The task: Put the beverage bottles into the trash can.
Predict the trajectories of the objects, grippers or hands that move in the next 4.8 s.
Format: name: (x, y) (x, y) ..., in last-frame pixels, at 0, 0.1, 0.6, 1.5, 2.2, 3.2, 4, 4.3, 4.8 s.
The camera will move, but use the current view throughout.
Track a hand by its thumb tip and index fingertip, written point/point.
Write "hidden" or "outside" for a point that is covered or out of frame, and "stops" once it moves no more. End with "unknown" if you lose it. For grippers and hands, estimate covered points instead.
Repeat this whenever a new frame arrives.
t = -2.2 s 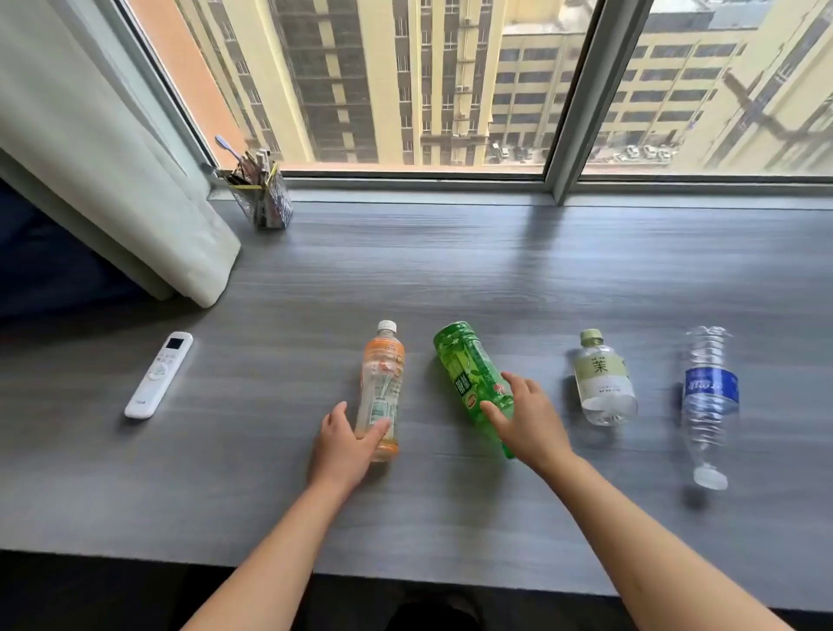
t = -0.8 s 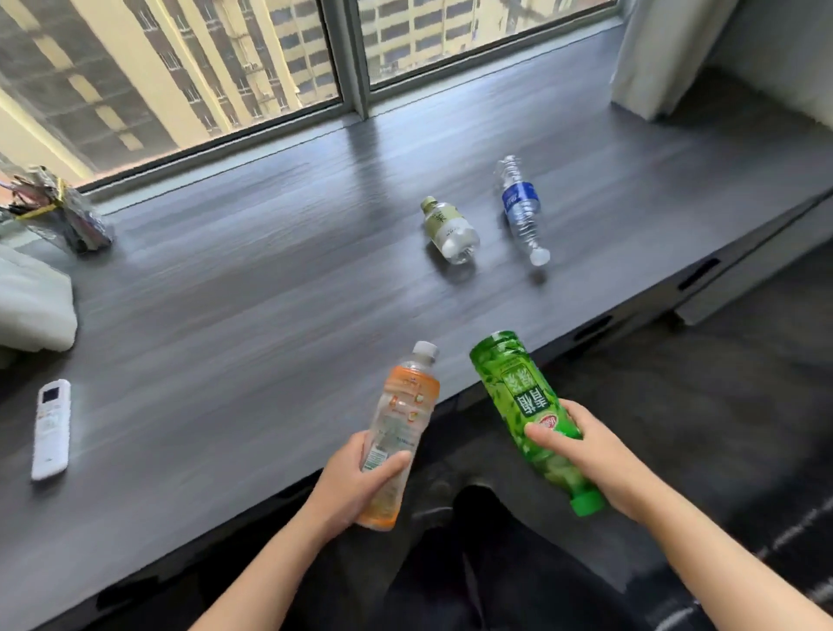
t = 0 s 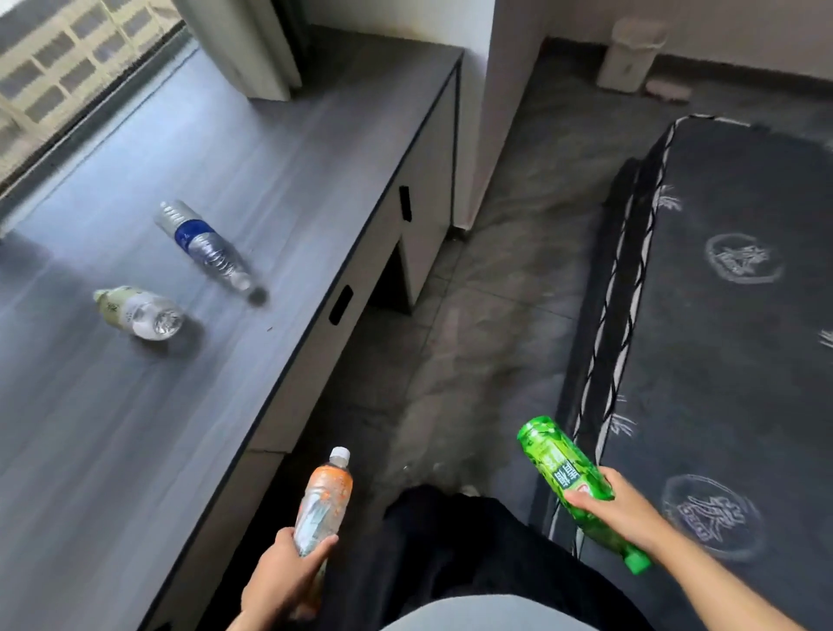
orange-label drink bottle: (320, 523) (325, 503) (389, 358) (472, 212) (533, 112) (588, 4) outside outside outside
green tea bottle: (578, 488) (587, 483) (646, 485) (692, 279) (731, 163) (747, 55) outside outside outside
left hand: (339, 538)/(307, 542) (342, 521)/(310, 526) (399, 368)/(372, 370) (490, 208)/(464, 227) (548, 106)/(521, 121) outside/(576, 13) outside outside outside
right hand: (566, 499)/(580, 479) (573, 494)/(590, 474) (625, 489)/(644, 483) (678, 262)/(687, 277) (724, 142)/(736, 161) (745, 39)/(755, 53) outside outside outside

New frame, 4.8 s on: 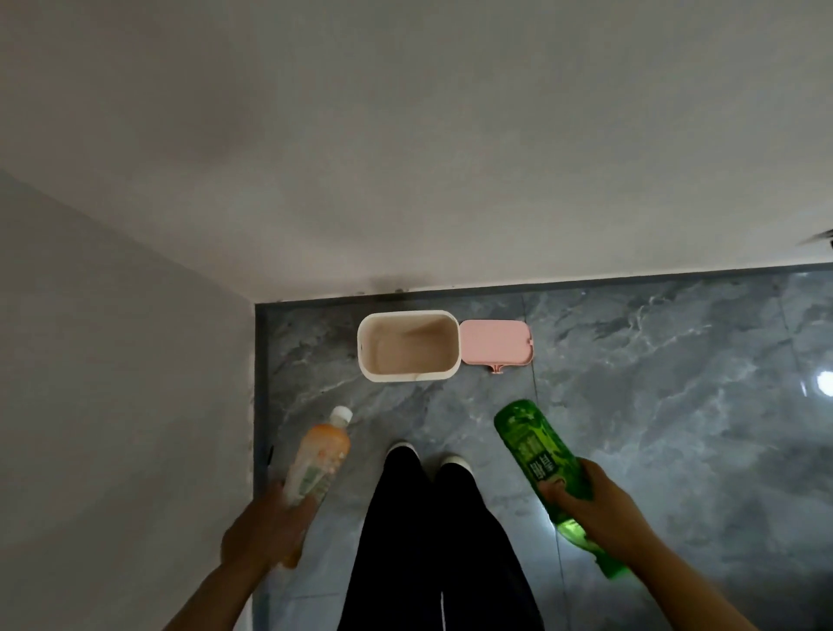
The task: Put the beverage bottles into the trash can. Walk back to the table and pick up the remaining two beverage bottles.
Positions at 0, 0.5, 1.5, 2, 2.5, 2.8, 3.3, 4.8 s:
orange-label drink bottle: (310, 477) (405, 351) (417, 343) (408, 341) stops
green tea bottle: (556, 479) (465, 381) (422, 354) (405, 362) stops
left hand: (318, 489)/(295, 492) (400, 360)/(390, 336) (391, 351)/(387, 341) (382, 351)/(388, 335) (381, 347)/(387, 343) (365, 360)/(369, 359) (307, 435)/(315, 451) outside
right hand: (541, 486)/(559, 466) (459, 387)/(471, 366) (420, 360)/(424, 336) (404, 368)/(405, 347) (411, 357)/(409, 355) (436, 356)/(432, 358) (493, 404)/(483, 412) (524, 471)/(528, 479)

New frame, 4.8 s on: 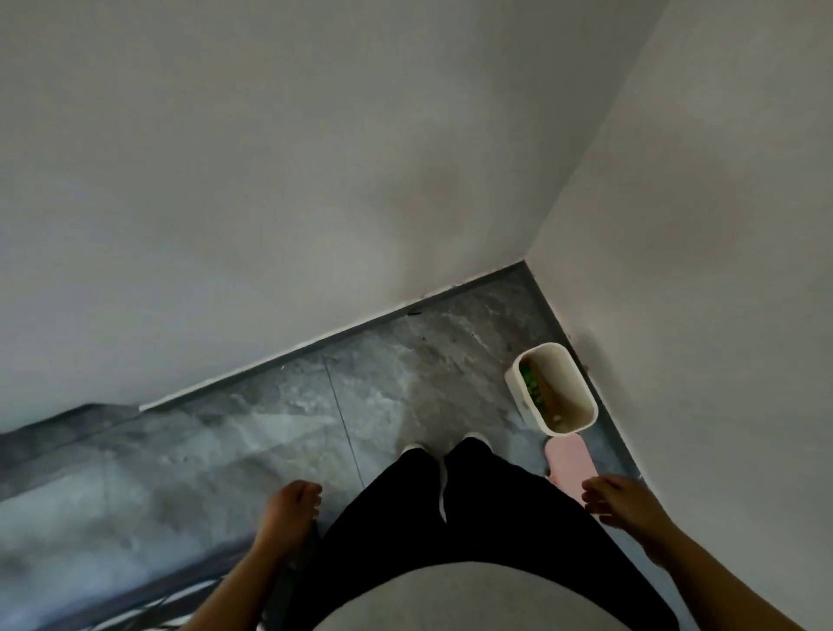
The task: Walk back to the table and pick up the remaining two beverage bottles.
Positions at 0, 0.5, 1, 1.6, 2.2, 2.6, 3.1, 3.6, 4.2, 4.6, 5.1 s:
left hand: (308, 492)/(321, 500) (349, 564)/(366, 576) outside (268, 622)/(286, 608) outside outside outside outside outside outside outside
right hand: (593, 485)/(583, 492) (592, 405)/(591, 418) (482, 365)/(486, 374) (364, 313)/(368, 328) (186, 347)/(181, 358) (76, 356)/(86, 366) outside outside outside outside outside

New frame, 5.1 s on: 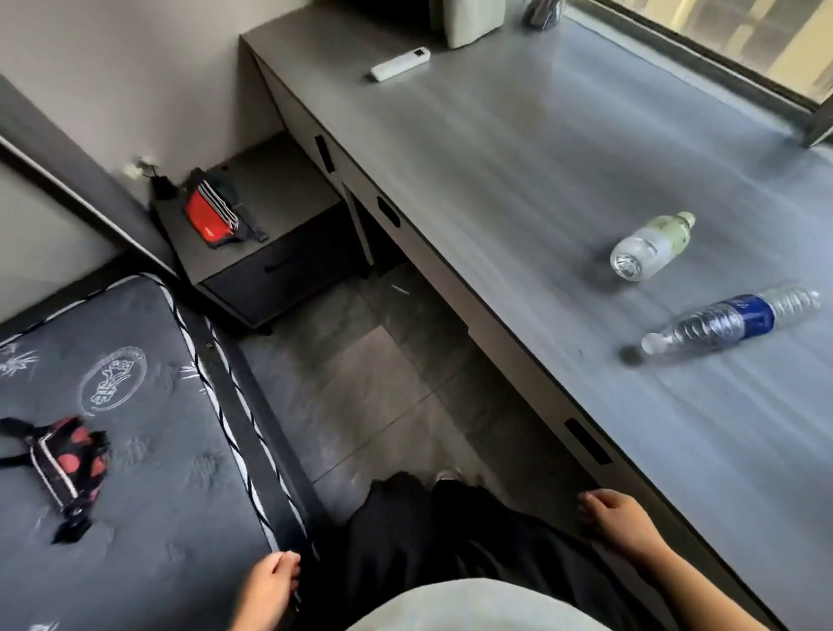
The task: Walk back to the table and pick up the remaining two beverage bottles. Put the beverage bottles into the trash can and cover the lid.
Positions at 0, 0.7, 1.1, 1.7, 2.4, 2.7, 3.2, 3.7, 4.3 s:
small bottle with pale green label: (652, 246) (652, 246) (652, 246) (660, 240) (628, 236) (619, 253) (566, 342) (514, 449) (561, 545)
clear water bottle with blue label: (733, 321) (733, 321) (733, 321) (727, 325) (719, 318) (725, 325) (639, 477) outside outside
left hand: (290, 560)/(300, 565) (382, 296)/(390, 305) (551, 238)/(549, 246) (680, 260)/(637, 231) (645, 247)/(627, 245) (630, 262)/(617, 262) (566, 359)/(577, 347) (495, 470)/(532, 452) (538, 569)/(559, 538)
right hand: (583, 499)/(574, 507) (569, 488)/(557, 480) (678, 380)/(676, 367) (709, 306)/(759, 346) (706, 296)/(716, 322) (723, 302)/(717, 320) (628, 450)/(635, 468) outside outside

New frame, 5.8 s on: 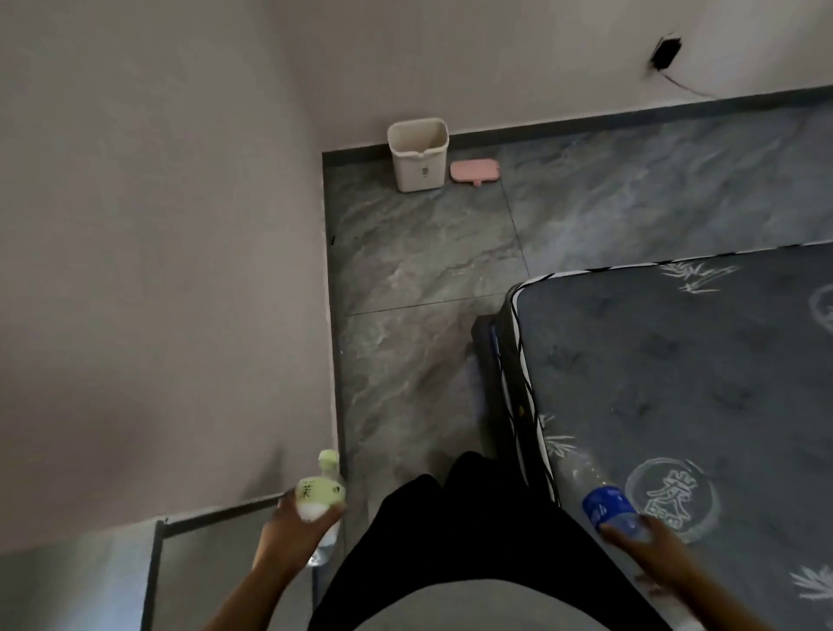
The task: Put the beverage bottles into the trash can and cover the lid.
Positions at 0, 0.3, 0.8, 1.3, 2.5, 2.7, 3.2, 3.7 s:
small bottle with pale green label: (320, 506) (341, 401) (325, 325) (342, 166) (378, 85) (400, 107) (418, 148) (417, 143)
clear water bottle with blue label: (618, 527) (607, 424) (554, 265) (544, 207) (479, 94) (455, 104) (436, 132) (415, 132)
left hand: (344, 507)/(307, 497) (364, 404)/(330, 400) (350, 318)/(328, 343) (360, 160)/(334, 181) (390, 82)/(373, 97) (406, 109)/(393, 110) (416, 157)/(419, 144) (391, 127)/(390, 127)
right hand: (603, 540)/(631, 532) (590, 432)/(618, 431) (539, 265)/(557, 270) (521, 203)/(549, 232) (470, 91)/(487, 101) (450, 101)/(461, 106) (433, 133)/(438, 130) (418, 134)/(418, 126)

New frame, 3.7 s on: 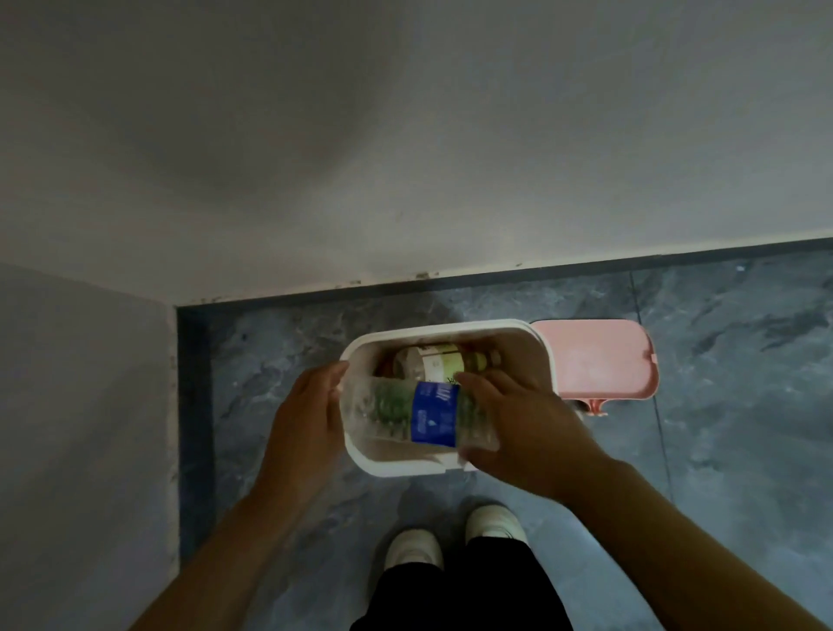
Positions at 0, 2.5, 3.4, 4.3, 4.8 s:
pink trash can lid: (597, 359) (605, 357) (653, 302) (446, 392) (447, 392)
left hand: (345, 386)/(348, 360) (349, 392)/(341, 365) (351, 393)/(343, 369) (358, 433)/(352, 413) (358, 430)/(362, 414)
right hand: (451, 449)/(450, 370) (562, 387)/(566, 390) (754, 360)/(763, 373) (543, 417)/(547, 370) (536, 419)/(545, 390)

